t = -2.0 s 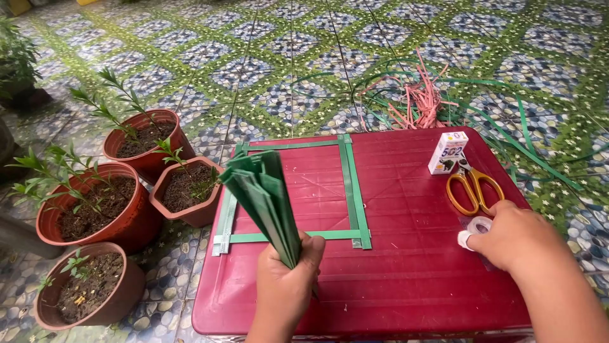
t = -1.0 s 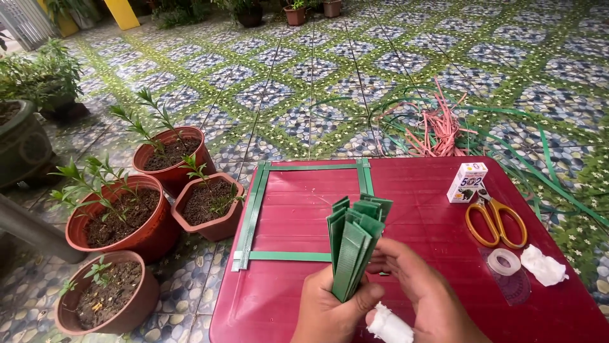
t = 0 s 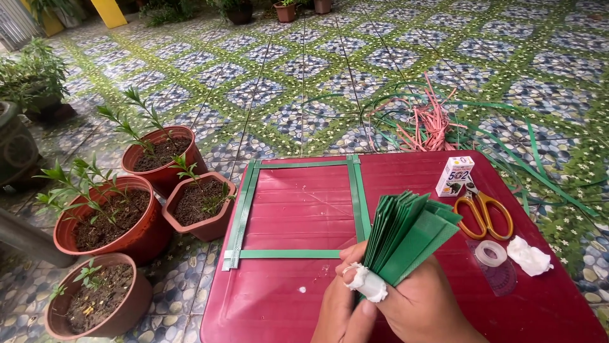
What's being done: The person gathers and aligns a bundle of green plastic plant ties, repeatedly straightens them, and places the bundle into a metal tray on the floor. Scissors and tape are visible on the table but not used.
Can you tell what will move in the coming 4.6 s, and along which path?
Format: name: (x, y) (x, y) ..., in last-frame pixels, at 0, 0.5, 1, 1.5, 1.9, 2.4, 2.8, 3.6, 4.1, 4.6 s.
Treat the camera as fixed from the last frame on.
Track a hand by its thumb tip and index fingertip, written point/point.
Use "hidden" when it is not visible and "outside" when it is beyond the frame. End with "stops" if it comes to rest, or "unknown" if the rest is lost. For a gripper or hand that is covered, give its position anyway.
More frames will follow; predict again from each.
bundle of green plastic strips: (395, 252) (396, 245) (393, 247) (399, 244) (393, 245) (354, 246) (385, 232) (408, 238) (408, 235) (413, 228)
left hand: (370, 301)/(369, 257) (378, 283)/(366, 241) (362, 283)/(350, 245) (373, 282)/(381, 248) (363, 278)/(370, 255) (350, 270)/(354, 272) (375, 279)/(375, 245) (395, 284)/(377, 246) (397, 288)/(378, 242) (379, 287)/(389, 263)
right hand: (346, 271)/(346, 263) (366, 266)/(367, 264) (363, 260)/(352, 243) (378, 261)/(349, 251) (380, 257)/(350, 240) (416, 227)/(396, 213) (375, 248)/(375, 242) (380, 248)/(382, 253) (390, 253)/(388, 244) (406, 236)/(395, 256)

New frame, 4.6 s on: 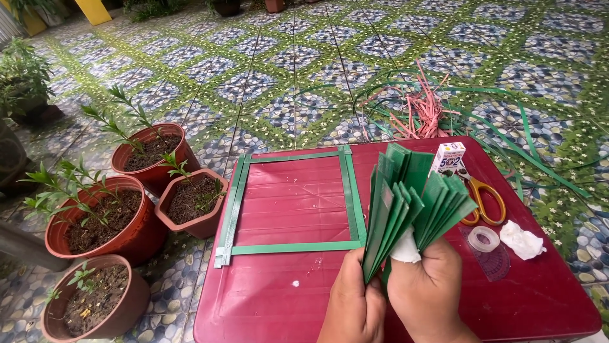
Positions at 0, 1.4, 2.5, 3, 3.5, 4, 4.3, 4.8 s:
bundle of green plastic strips: (404, 217) (406, 230) (399, 235) (409, 238) (413, 234) (396, 236) (387, 234) (394, 228)
right hand: (397, 225)/(387, 246) (408, 242)/(375, 232) (349, 252)/(357, 242) (344, 248)/(363, 257) (348, 245)/(358, 253) (340, 257)/(364, 264) (385, 254)/(354, 220) (364, 258)/(367, 225)

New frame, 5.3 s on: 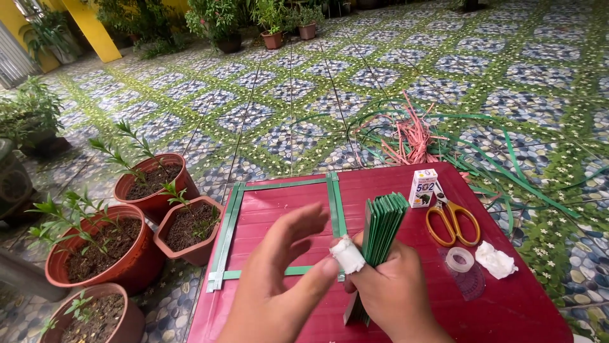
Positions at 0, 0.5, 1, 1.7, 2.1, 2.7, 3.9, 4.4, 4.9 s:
bundle of green plastic strips: (377, 248) (356, 253) (368, 238) (354, 254) (360, 252) (357, 254) (593, 199) (593, 194) (518, 195)
clear plastic protractor: (468, 281) (468, 281) (468, 281) (468, 281) (468, 281) (468, 281) (476, 279) (429, 291) (382, 302)
left hand: (341, 265)/(327, 210) (376, 222)/(380, 204) (397, 238)/(389, 217) (390, 216)/(378, 184) (397, 219)/(380, 171) (394, 211)/(388, 219) (504, 321)/(489, 282) (509, 328)/(467, 293) (368, 321)/(380, 317)
right hand: (338, 247)/(346, 264) (335, 271)/(347, 291) (346, 273)/(353, 290) (335, 274)/(359, 288) (341, 273)/(360, 290) (342, 282)/(340, 298) (534, 176)/(573, 224) (527, 177)/(562, 214) (447, 199)/(469, 226)

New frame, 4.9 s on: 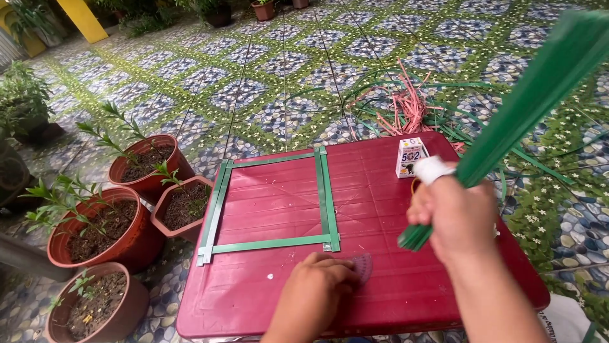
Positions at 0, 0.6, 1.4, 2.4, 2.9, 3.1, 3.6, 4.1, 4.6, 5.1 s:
bundle of green plastic strips: (485, 157) (341, 208) (333, 206) (322, 211) (319, 209) (321, 211) (324, 208) (329, 206) stops
clear plastic protractor: (360, 269) (313, 275) stops
left hand: (346, 287)/(357, 282) (278, 246)/(284, 243) (326, 223)/(329, 192) (341, 176)/(351, 182) (344, 170)/(311, 204) (346, 169)/(314, 209) (348, 170)/(317, 203) (315, 188)/(317, 167) (308, 206)/(307, 188) (307, 206)/(304, 185)
right hand: (417, 165)/(437, 190) (303, 226)/(313, 257) (308, 240)/(316, 256) (311, 247)/(324, 259) (305, 249)/(321, 260) (308, 247)/(312, 245) (312, 242)/(325, 257) (315, 241)/(328, 255) (314, 240)/(327, 254) (315, 245)/(321, 256)

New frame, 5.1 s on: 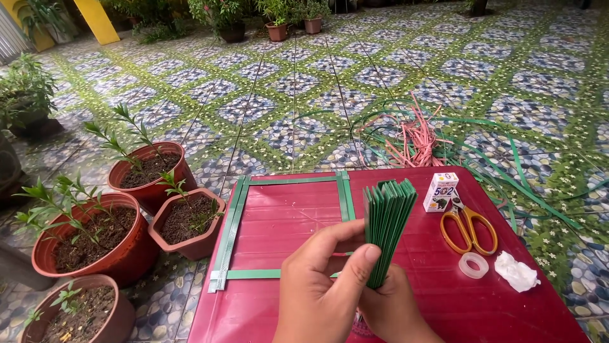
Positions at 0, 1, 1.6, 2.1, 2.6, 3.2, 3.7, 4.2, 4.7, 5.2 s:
bundle of green plastic strips: (383, 240) (320, 271) (292, 300) (303, 309) (331, 312) (331, 313) (330, 318) (322, 321) (320, 319) (326, 318)
single green plastic strip: hidden hidden hidden hidden hidden hidden (339, 303) (394, 283) (407, 298) (390, 274)
left hand: (377, 250)/(368, 223) (353, 249)/(334, 291) (311, 270)/(310, 314) (328, 281)/(304, 317) (359, 303)/(333, 333) (355, 302)/(373, 332) (352, 299)/(379, 317) (340, 284)/(362, 310) (339, 282)/(359, 308) (350, 293)/(370, 317)
right hand: (349, 284)/(356, 298) outside unknown

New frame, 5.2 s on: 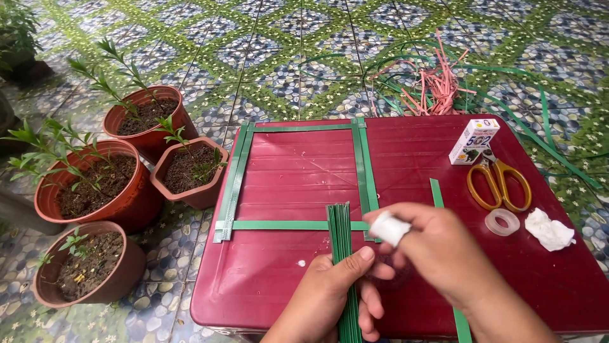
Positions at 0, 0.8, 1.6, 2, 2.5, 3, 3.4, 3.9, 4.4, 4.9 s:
bundle of green plastic strips: (344, 274) (349, 277) (332, 271) (335, 271) (345, 273) (345, 275) (344, 276) (218, 248) (254, 249) (291, 281)
single green plastic strip: hidden hidden (388, 258) (340, 198) stops
left hand: (373, 249)/(394, 275) (377, 254)/(407, 279) (361, 245)/(360, 281) (366, 247)/(366, 283) (373, 256)/(393, 283) (373, 253)/(398, 281) (371, 253)/(391, 285) (269, 222)/(260, 267) (301, 233)/(295, 283) (255, 179)/(253, 224)
right hand: (384, 233)/(365, 219) (363, 236)/(365, 241) (397, 211)/(393, 183) (366, 226)/(351, 221) (358, 235)/(360, 254) (362, 237)/(355, 240) (362, 232)/(355, 240) (365, 247)/(341, 237) (303, 324)/(305, 295) (300, 336)/outside

